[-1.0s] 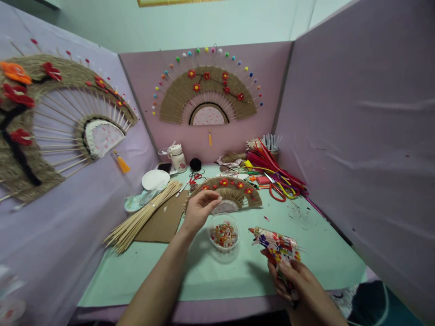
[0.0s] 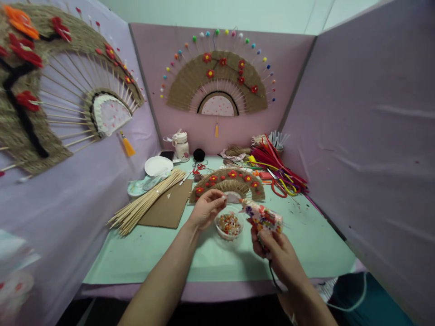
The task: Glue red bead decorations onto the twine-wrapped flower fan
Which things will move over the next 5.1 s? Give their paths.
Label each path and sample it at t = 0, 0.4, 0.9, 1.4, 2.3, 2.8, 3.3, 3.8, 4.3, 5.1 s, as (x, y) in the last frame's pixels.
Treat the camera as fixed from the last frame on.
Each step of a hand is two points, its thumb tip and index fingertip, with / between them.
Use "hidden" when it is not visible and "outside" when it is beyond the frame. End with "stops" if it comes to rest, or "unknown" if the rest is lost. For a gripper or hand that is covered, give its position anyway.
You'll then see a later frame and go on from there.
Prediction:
floral-patterned glue gun: (264, 219) (298, 214) (301, 214) (301, 215) (300, 215) (299, 218) (301, 222) stops
scissors with red and yellow handles: (279, 183) (279, 183) (279, 183) (279, 183) (279, 183) (279, 183) (279, 183) (279, 183) (276, 179) (271, 212)
left hand: (225, 199)/(222, 196) (229, 213)/(233, 214) (226, 222)/(223, 228) (226, 217)/(225, 221) (231, 209)/(231, 209) (230, 209)/(228, 213) (235, 208)/(234, 214) (229, 205)/(227, 210) (230, 208)/(228, 213) (227, 207)/(229, 211)
right hand: (259, 227)/(256, 236) (289, 218)/(287, 218) (292, 219)/(290, 221) (293, 220)/(289, 221) (294, 222)/(291, 227) (299, 224)/(306, 218) (233, 212)/(233, 215) (245, 207)/(242, 206) (271, 182)/(276, 179) unknown

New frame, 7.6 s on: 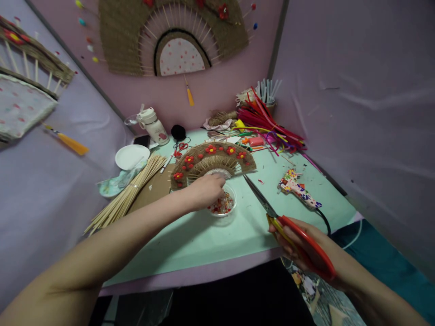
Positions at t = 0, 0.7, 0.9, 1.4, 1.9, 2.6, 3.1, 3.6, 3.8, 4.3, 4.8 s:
scissors with red and yellow handles: (277, 219) (250, 242) (247, 240) (243, 241) (245, 240) (243, 240) (257, 232) (268, 212) (271, 206) (275, 206) (275, 207)
right hand: (280, 224)/(270, 233) (251, 243)/(249, 257) (247, 240)/(245, 252) (245, 242)/(242, 252) (249, 239)/(240, 251) (244, 240)/(241, 250) (266, 239)/(253, 239) unknown

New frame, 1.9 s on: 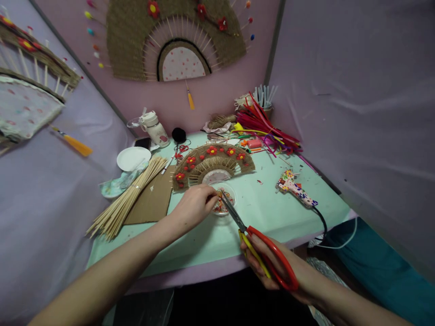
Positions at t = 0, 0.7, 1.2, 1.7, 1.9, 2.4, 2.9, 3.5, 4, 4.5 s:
scissors with red and yellow handles: (247, 233) (246, 233) (259, 227) (269, 214) (272, 210) (275, 210) (275, 209) (275, 214) (254, 234) (241, 231)
left hand: (217, 196)/(217, 202) (218, 199)/(218, 205) (213, 193)/(215, 197) (218, 197)/(218, 199) (224, 194)/(220, 197) (218, 189)/(221, 192) (221, 199)/(217, 201) (217, 187)/(221, 188) (219, 186)/(219, 180) (220, 186)/(216, 179)
right hand: (250, 234)/(241, 247) (246, 235)/(243, 247) (266, 233)/(253, 236) unknown

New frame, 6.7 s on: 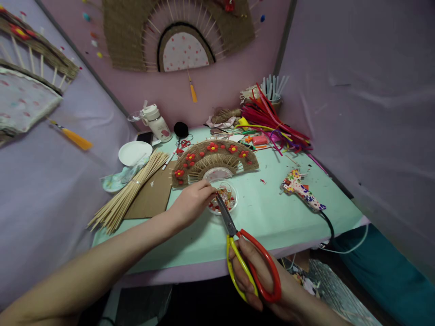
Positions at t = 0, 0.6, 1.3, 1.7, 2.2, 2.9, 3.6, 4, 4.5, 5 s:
scissors with red and yellow handles: (235, 235) (235, 236) (235, 236) (236, 238) (237, 238) (235, 235) (276, 195) (269, 192) stops
left hand: (214, 194)/(217, 194) (213, 193)/(215, 194) (214, 194)/(214, 198) (214, 197)/(215, 199) (213, 198)/(214, 200) (213, 199)/(213, 201) (218, 193)/(219, 198) (223, 203)/(225, 206) (217, 192)/(217, 200) (216, 192)/(215, 198)
right hand: (240, 234)/(229, 254) (238, 236)/(227, 252) (239, 236)/(227, 251) (236, 242)/(231, 258) (233, 244)/(234, 260) (231, 237)/(233, 253) (276, 197)/(268, 212) (268, 193)/(260, 206) stops

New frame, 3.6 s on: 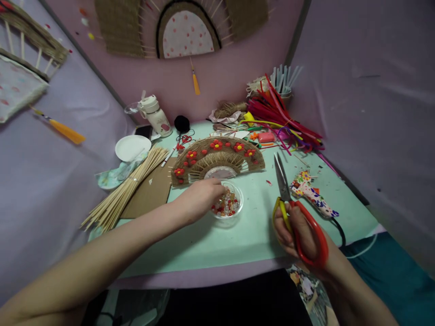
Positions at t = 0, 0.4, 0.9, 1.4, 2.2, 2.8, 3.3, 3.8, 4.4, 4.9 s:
scissors with red and yellow handles: (287, 201) (277, 197) (277, 198) (277, 198) (278, 198) (278, 199) (291, 204) (291, 130) (264, 131) (264, 131)
short piece of twine: hidden hidden hidden hidden (222, 177) (207, 180) (209, 184) stops
left hand: (221, 195)/(222, 200) (225, 206)/(227, 209) (220, 195)/(220, 203) (219, 193)/(218, 200) (219, 175)/(215, 179) (206, 165)/(205, 169) (205, 171)/(215, 170) (208, 173)/(210, 174) (206, 176)/(207, 176) (207, 177)/(216, 171)
right hand: (287, 204)/(276, 219) (276, 198)/(267, 211) (277, 198)/(269, 211) (276, 199)/(268, 211) (275, 198)/(269, 211) (276, 199)/(269, 212) (287, 210)/(280, 222) (290, 140)/(295, 136) (260, 123)/(263, 122) (218, 195)/(217, 197)

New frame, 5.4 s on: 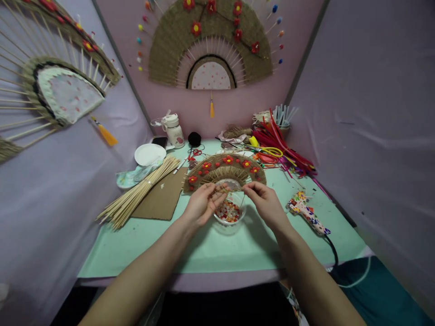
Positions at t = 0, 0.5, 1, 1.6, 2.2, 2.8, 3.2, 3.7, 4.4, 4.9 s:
floral-patterned glue gun: (306, 212) (306, 212) (306, 212) (306, 212) (306, 212) (302, 206) (321, 206) (241, 213) stops
small red bead: hidden hidden hidden hidden hidden (224, 188) (217, 188) (214, 195) stops
left hand: (217, 186)/(217, 187) (232, 201)/(233, 189) (219, 197)/(223, 193) (228, 204)/(228, 211) (233, 213)/(232, 219) (224, 188)/(224, 188) (216, 189)/(215, 186) (214, 194)/(213, 191) stops
right hand: (243, 187)/(243, 192) (236, 183)/(236, 188) (236, 193)/(232, 193) (295, 210)/(298, 216) (310, 209)/(311, 215) (302, 211)/(306, 205) (308, 211)/(303, 219) (240, 224)/(240, 234) stops

